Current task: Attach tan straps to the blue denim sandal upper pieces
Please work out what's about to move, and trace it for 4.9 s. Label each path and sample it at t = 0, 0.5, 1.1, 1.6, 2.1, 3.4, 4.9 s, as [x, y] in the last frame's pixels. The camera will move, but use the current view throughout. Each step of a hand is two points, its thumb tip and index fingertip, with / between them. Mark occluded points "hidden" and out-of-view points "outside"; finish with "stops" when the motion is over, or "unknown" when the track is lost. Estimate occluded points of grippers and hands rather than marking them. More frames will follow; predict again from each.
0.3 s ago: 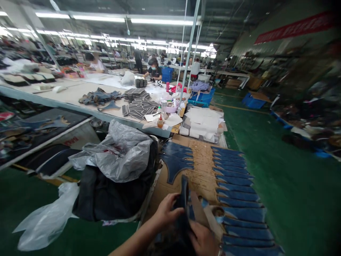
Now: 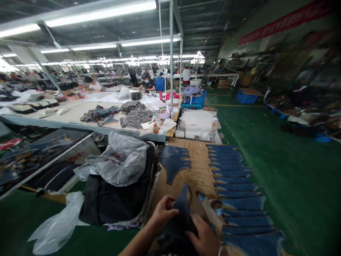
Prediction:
blue denim sandal upper piece: [182, 210] [197, 245] outside [171, 247] [161, 229] [168, 219] [176, 199]
left hand: [180, 212]/[177, 203] outside [193, 248]/[194, 243] [173, 235]/[171, 240] [163, 218]/[164, 221] [169, 213]/[165, 221] [171, 195]/[172, 203]
right hand: [189, 232]/[185, 216] [199, 232]/[196, 212] [205, 240]/[198, 239] [177, 236]/[174, 242] [163, 222]/[163, 228] [170, 211]/[170, 223] [192, 185]/[191, 184]

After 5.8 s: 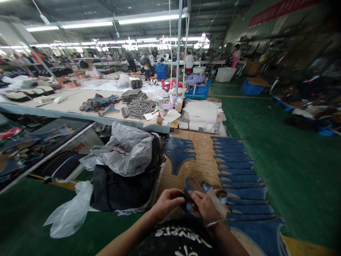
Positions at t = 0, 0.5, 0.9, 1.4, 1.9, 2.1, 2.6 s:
blue denim sandal upper piece: [188, 198] [187, 197] [188, 201] [187, 205] [189, 208] [193, 211] [209, 212]
left hand: [185, 200]/[187, 196] [187, 201]/[187, 200] [186, 201]/[186, 201] [187, 204]/[184, 205] [189, 206]/[187, 208] [192, 209]/[191, 211] [207, 220]/[203, 209]
right hand: [189, 191]/[191, 202] [190, 195]/[189, 205] [189, 201]/[188, 205] [191, 202]/[194, 212] [194, 201]/[196, 214] [195, 208]/[192, 217] [205, 220]/[208, 229]

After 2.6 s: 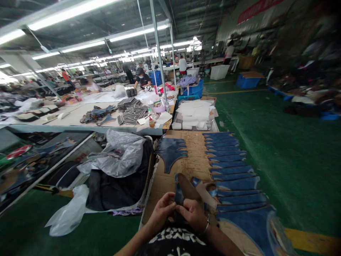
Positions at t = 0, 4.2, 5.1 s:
blue denim sandal upper piece: hidden [163, 192] [178, 195]
tan straps with denim ends: [205, 192] hidden [170, 190]
right hand: [176, 206]/[179, 214] [185, 212]/[179, 205] [199, 208]/[195, 202]

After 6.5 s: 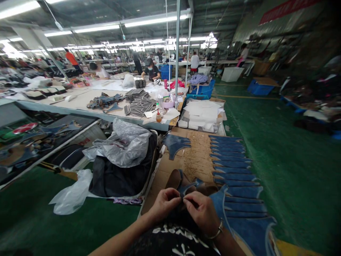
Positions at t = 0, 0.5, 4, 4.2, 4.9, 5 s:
blue denim sandal upper piece: hidden hidden [217, 190] [213, 201] [243, 213] [242, 203]
tan straps with denim ends: [186, 188] [185, 187] [194, 185] [194, 185] [198, 196] [198, 191]
left hand: [182, 200]/[181, 199] [178, 196]/[178, 196] [210, 190]/[211, 191] [206, 212]/[206, 213] [191, 196]/[191, 200] [190, 196]/[193, 196]
right hand: [187, 200]/[184, 201] [186, 193]/[184, 194] [207, 201]/[205, 207] [213, 197]/[209, 203] [256, 199]/[249, 197] [250, 193]/[249, 190]

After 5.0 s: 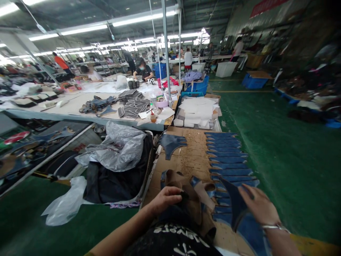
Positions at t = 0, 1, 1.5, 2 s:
tan straps with denim ends: [189, 193] [180, 188] stops
left hand: [181, 199]/[186, 198] [176, 202]/[177, 205] [178, 204]/[174, 207] [176, 198]/[178, 201]
right hand: [244, 190]/[243, 187] [182, 199]/[180, 204] [180, 202]/[179, 208] [188, 193]/[187, 199]

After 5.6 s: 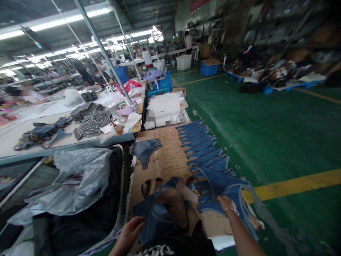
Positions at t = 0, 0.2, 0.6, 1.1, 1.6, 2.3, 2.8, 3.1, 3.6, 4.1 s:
blue denim sandal upper piece: [156, 219] [155, 219] [148, 227] [133, 213] [127, 221] [134, 221] [122, 234] [127, 231] [131, 233] [132, 222]
left hand: [145, 222]/[146, 220] [148, 213]/[150, 210] [160, 199]/[164, 189] [128, 202]/[131, 201] [120, 220]/[125, 218] [124, 227]/[130, 220] [121, 222]/[129, 218] [128, 227]/[133, 223] [131, 230]/[136, 230] [130, 221]/[135, 222]
right hand: [219, 196]/[221, 201] [219, 191]/[218, 190] [174, 244]/[170, 253] [148, 198]/[150, 184] [132, 203]/[136, 197] [136, 206]/[138, 200] [125, 240]/[122, 242] [137, 219]/[134, 215] [136, 224]/[136, 230] [131, 220]/[134, 223]

